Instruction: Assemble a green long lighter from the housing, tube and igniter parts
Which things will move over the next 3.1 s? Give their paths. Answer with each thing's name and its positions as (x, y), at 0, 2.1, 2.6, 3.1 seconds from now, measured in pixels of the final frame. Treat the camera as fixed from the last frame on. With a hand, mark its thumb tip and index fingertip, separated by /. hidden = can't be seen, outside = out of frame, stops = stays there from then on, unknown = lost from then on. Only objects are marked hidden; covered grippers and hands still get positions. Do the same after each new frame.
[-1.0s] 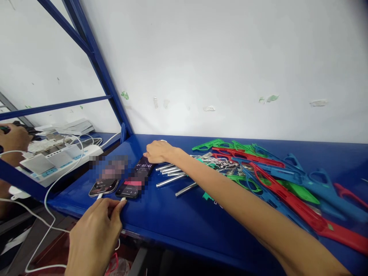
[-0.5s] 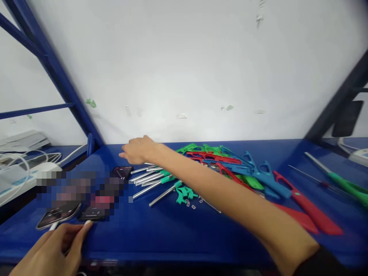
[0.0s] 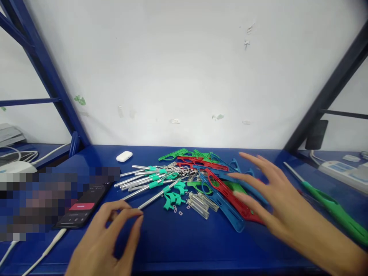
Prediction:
blue lighter housing half: (225, 207) (288, 187) (284, 179) (284, 179)
right hand: (238, 192)/(226, 177) (296, 195)/(296, 200) (242, 191)/(242, 190) (249, 177)/(247, 184)

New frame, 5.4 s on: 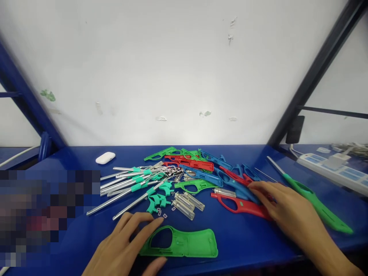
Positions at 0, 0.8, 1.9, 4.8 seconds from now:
green lighter housing half: (183, 243) (175, 243) (185, 238) (180, 226)
green lighter housing half: (198, 185) (198, 185) (198, 185) (187, 259)
metal tube with teal collar and wires: (147, 194) (147, 188) (126, 255) hidden
left hand: (161, 250)/(163, 220) (136, 195)/(136, 200) (118, 271)/(128, 249) unknown
right hand: (254, 188)/(251, 189) (188, 251)/(185, 234) (195, 244)/(186, 230) (206, 273)/(196, 270)

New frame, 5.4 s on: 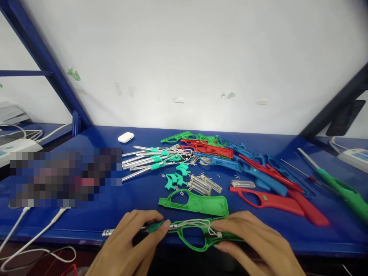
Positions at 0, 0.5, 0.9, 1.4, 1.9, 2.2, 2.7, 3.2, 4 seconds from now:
green lighter housing half: (207, 233) (209, 232) (210, 232) (211, 232) (213, 231) (213, 231) (214, 233) (215, 232) (219, 230)
metal tube with teal collar and wires: (152, 228) (154, 229) (156, 230) (154, 230) (157, 225) (161, 218) stops
teal plastic trigger: hidden hidden hidden (170, 183) (167, 180) (187, 220) (198, 231) (202, 230) (204, 229)
right hand: (221, 244)/(213, 230) (221, 242)/(214, 238) (222, 250)/(213, 243) (224, 246)/(215, 239) (217, 232)/(210, 234) (216, 226)/(211, 233) (220, 237)/(210, 234) (220, 238)/(210, 236) (215, 234)/(218, 238)

